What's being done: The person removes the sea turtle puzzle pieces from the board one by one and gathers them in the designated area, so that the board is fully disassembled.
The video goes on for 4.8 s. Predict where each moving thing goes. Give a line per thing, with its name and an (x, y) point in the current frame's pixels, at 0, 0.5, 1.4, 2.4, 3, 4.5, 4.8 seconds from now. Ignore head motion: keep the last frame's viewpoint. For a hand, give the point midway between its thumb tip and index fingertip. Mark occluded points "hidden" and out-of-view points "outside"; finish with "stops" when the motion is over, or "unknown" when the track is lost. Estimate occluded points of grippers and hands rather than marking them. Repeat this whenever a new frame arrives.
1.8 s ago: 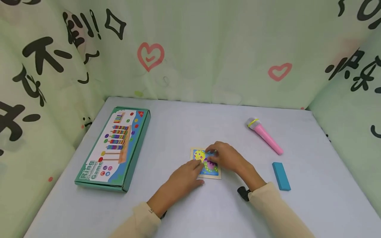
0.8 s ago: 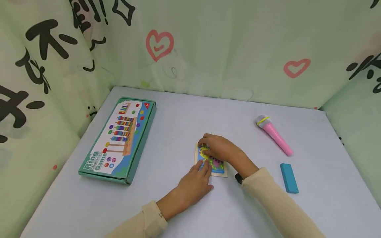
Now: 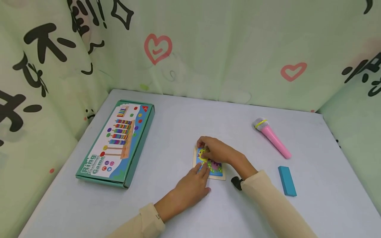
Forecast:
blue corner puzzle piece with yellow turtle head: (202, 153) (231, 149) hidden (230, 149) stops
blue and yellow edge puzzle piece: (210, 154) (210, 154) (209, 153) (239, 149) stops
blue corner puzzle piece with purple tab: (218, 155) (218, 155) (218, 155) (218, 155) (218, 155) (253, 149) (252, 150)
right hand: (204, 151) (235, 146) (215, 150) (243, 147) (239, 146) (256, 147) (255, 149)

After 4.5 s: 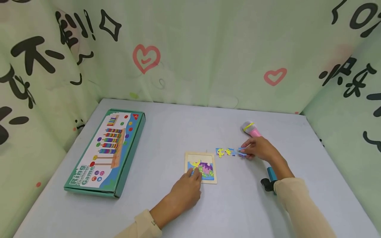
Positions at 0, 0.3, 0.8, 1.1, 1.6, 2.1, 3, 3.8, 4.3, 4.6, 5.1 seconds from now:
blue edge puzzle piece with yellow flipper: (192, 165) (192, 165) (192, 165) (192, 165) (192, 165) (193, 165) (220, 162) stops
yellow, green and purple center puzzle piece: (201, 167) (201, 167) (201, 167) (201, 167) (201, 167) (201, 167) (201, 167) (202, 166) (233, 164) stops
right hand: (245, 149) (245, 151) (234, 151) (204, 161) (196, 165) (195, 164) (224, 160) (207, 164) (236, 158) (236, 159) (216, 163)

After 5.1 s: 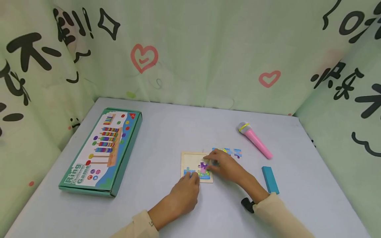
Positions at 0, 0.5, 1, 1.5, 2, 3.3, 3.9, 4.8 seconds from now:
purple turtle shell edge puzzle piece: (204, 166) (206, 162) (239, 163) stops
light blue corner puzzle piece: (187, 172) (187, 172) (187, 172) (187, 172) (187, 172) (198, 170) (218, 174) hidden
left hand: (202, 186) (201, 186) (202, 185) (201, 185) (192, 168) (192, 168) unknown
right hand: (212, 163) (214, 160) (243, 161) (241, 161) (205, 168) (207, 165) (224, 171) (202, 173)

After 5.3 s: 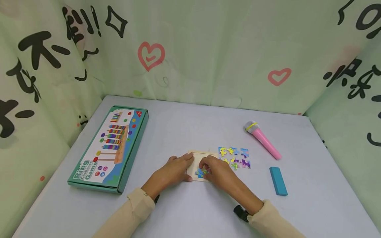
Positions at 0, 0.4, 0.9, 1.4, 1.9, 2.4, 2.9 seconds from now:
blue and green edge puzzle piece: (202, 173) (202, 173) (240, 177) (237, 177) stops
blue, green and pink corner puzzle piece: (211, 175) (211, 175) (211, 175) (211, 175) (211, 175) (211, 173) (243, 171)
right hand: (208, 172) (210, 169) (246, 173) (242, 174) (222, 170) (216, 170) (247, 166)

